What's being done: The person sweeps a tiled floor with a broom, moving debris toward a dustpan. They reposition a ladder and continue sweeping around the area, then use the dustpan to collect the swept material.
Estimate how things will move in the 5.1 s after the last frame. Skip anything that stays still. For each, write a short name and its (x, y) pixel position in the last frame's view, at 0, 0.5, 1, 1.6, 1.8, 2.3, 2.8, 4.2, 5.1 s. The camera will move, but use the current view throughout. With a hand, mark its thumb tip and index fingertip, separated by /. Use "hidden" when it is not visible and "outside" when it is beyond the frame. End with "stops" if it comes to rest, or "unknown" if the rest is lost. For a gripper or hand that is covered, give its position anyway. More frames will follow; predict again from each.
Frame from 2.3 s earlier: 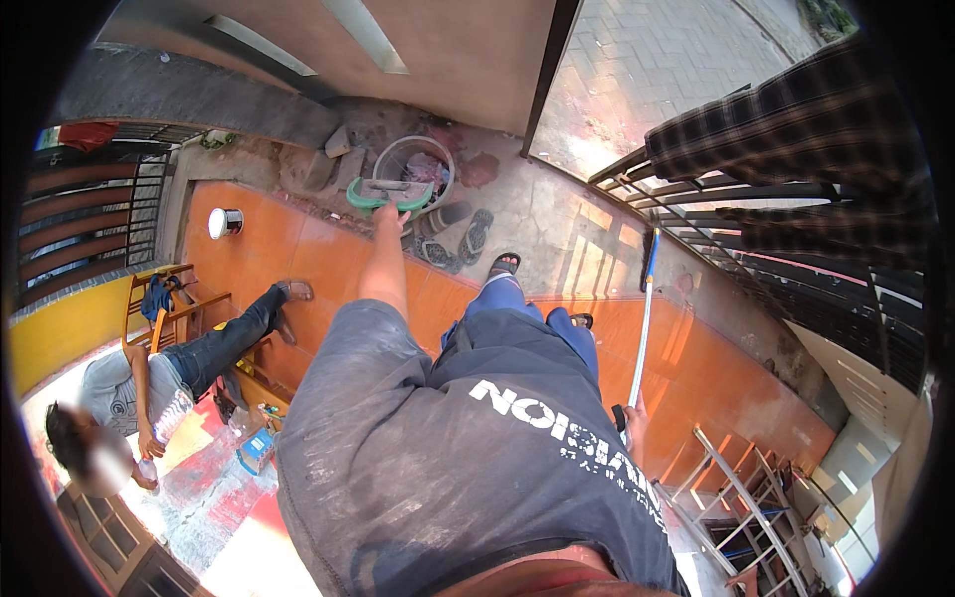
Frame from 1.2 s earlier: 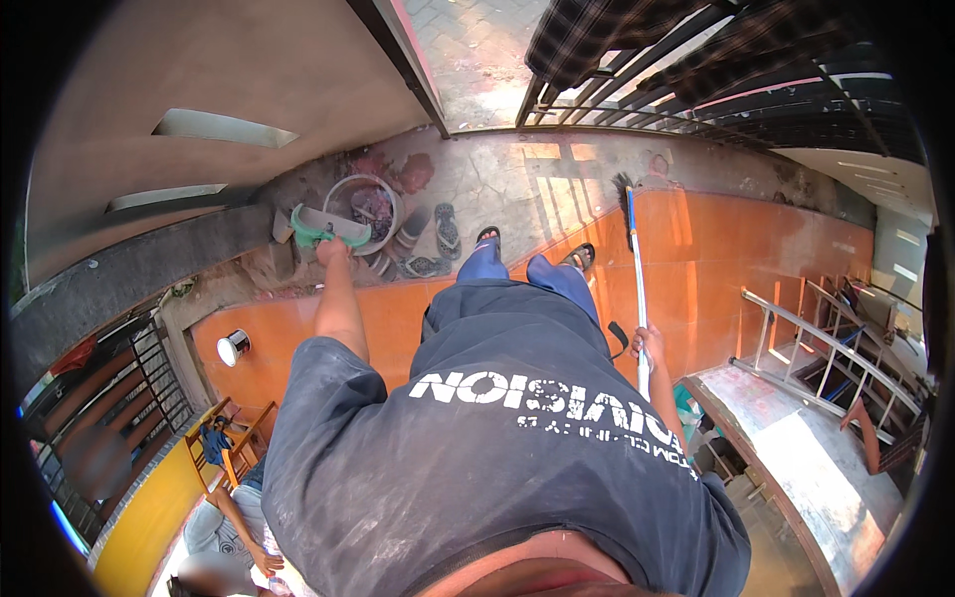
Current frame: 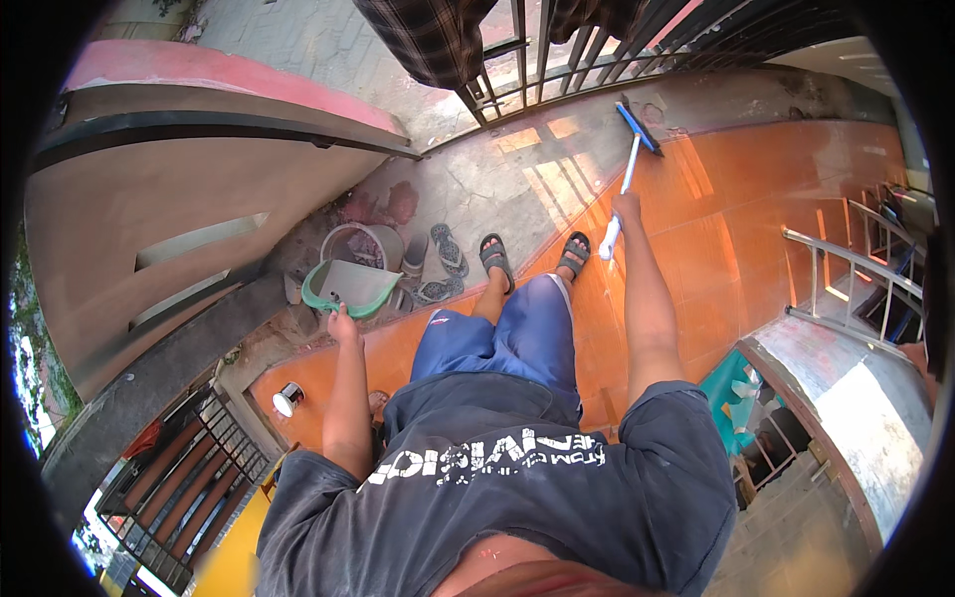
blue broom with white handle: (633, 155) (568, 203) (489, 187) (522, 191) (520, 172) (574, 193) (580, 182) (638, 197) (596, 223)
green dustpan: (352, 287) (364, 287) (352, 317) (352, 333) (347, 336) (348, 328) (341, 318) (366, 280) (367, 249)
left hand: (342, 302)/(342, 303) (355, 308)/(355, 309) (339, 335)/(339, 334) (343, 354)/(345, 353) (338, 357)/(338, 356) (338, 350)/(339, 349) (331, 341)/(331, 340) (350, 302)/(352, 302) (352, 271)/(350, 271)
right hand: (614, 201)/(616, 201) (593, 262)/(593, 252) (527, 226)/(527, 223) (580, 244)/(572, 226) (580, 222)/(571, 206) (650, 257)/(635, 237) (635, 221)/(621, 207) (653, 271)/(657, 252) (574, 275)/(578, 267)

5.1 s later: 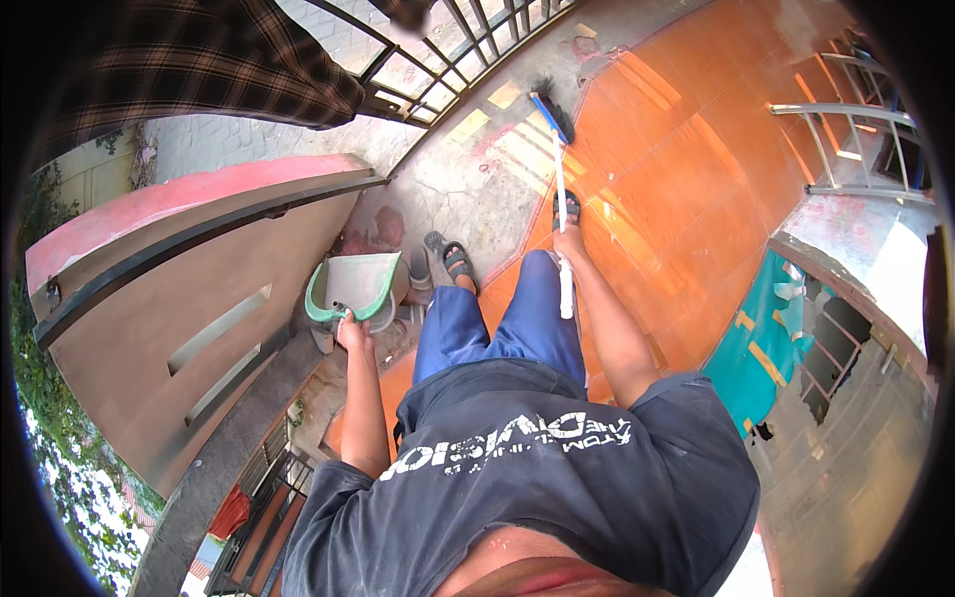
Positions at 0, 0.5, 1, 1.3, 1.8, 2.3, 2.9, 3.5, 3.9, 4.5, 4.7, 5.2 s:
blue broom with white handle: (560, 176) (536, 195) (514, 222) (496, 236) (510, 259) (536, 213) (532, 223) (532, 197) (483, 232) (508, 233) (483, 247) (470, 254)
green dustpan: (355, 285) (376, 261) (395, 256) (397, 255) (410, 234) (412, 236) (414, 227) (422, 203) (421, 203) (420, 210) (416, 215) (415, 221)
left hand: (348, 309)/(348, 310) (367, 285)/(367, 285) (386, 278)/(385, 278) (386, 276)/(385, 276) (395, 254)/(391, 253) (400, 252)/(398, 253) (407, 246)/(403, 246) (416, 222)/(411, 223) (410, 221)/(406, 222) (406, 227)/(402, 225) (402, 233)/(398, 231) (406, 242)/(404, 241)
right hand: (556, 235)/(560, 226) (524, 251)/(540, 234) (502, 293)/(515, 276) (486, 302)/(496, 290) (496, 316)/(510, 298) (516, 272)/(533, 255) (527, 263)/(545, 250) (534, 227)/(545, 210) (501, 273)/(503, 253) (516, 289)/(523, 269) (489, 294)/(495, 272) (504, 328)/(509, 307)

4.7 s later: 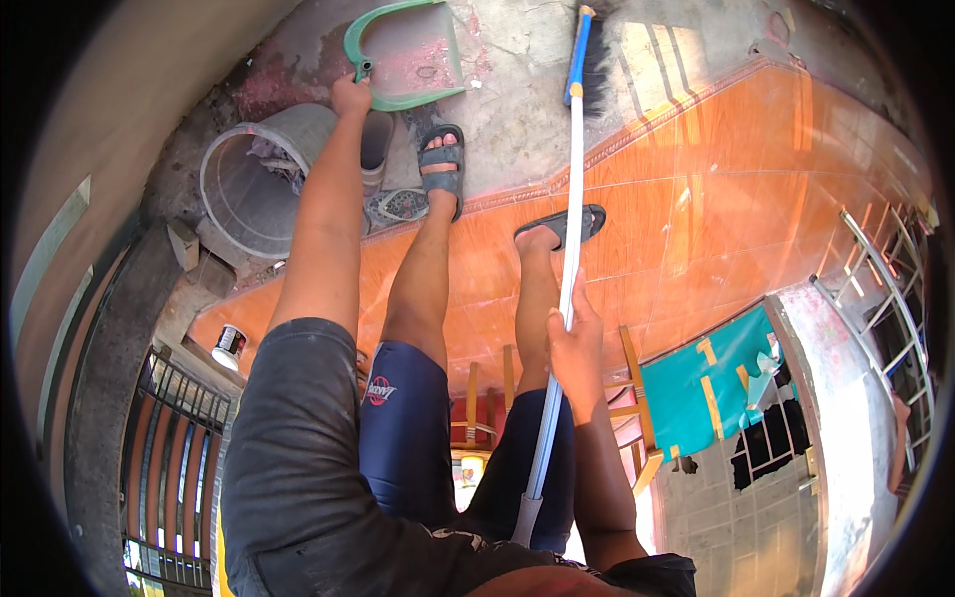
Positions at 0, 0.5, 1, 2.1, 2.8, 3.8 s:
blue broom with white handle: (575, 209) (548, 215) (685, 351) (692, 371) (746, 320) (621, 382)
green dustpan: (406, 55) (401, 64) (300, 177) (158, 291) (276, 430) (314, 453)
left hand: (366, 79)/(359, 71) (367, 96)/(362, 93) (279, 253)/(280, 240) (200, 323)/(189, 317) (307, 446)/(299, 446) (321, 463)/(322, 451)
right hand: (559, 314)/(578, 271) (585, 410)/(595, 362) (644, 465)/(669, 430) (661, 460)/(671, 439) (749, 382)/(747, 358) (642, 397)/(635, 369)

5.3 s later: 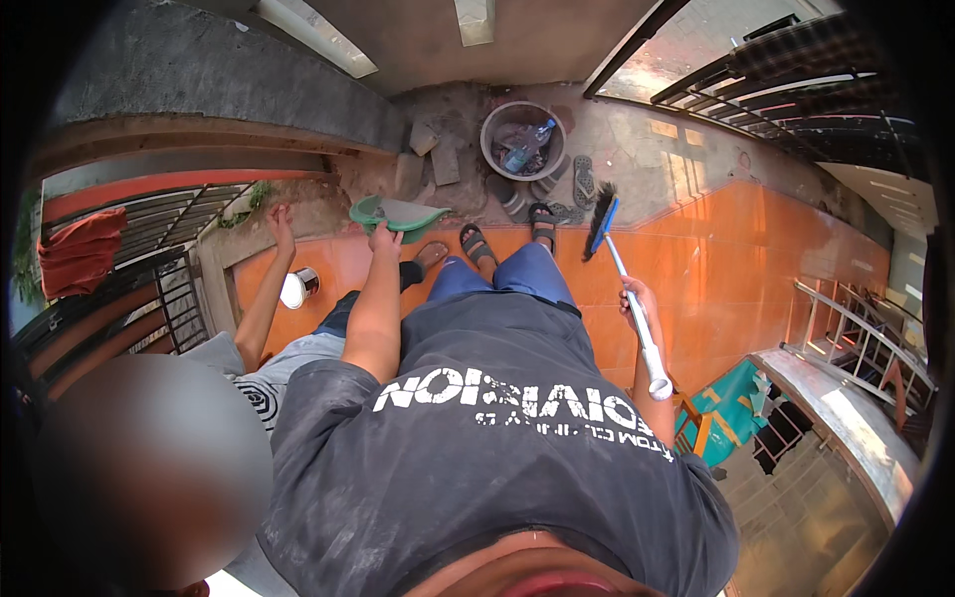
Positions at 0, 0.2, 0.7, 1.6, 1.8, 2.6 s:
blue broom with white handle: (619, 266) (605, 263) (571, 253) (532, 234) stops
green dustpan: (397, 215) (380, 214) (347, 208) (361, 167) stops
left hand: (384, 220)/(384, 222) (373, 217)/(372, 216) (349, 205)/(344, 208) (366, 161)/(361, 164) stops
right hand: (628, 282)/(622, 278) (626, 284)/(618, 276) (602, 274)/(593, 270) (564, 259)/(555, 257) stops

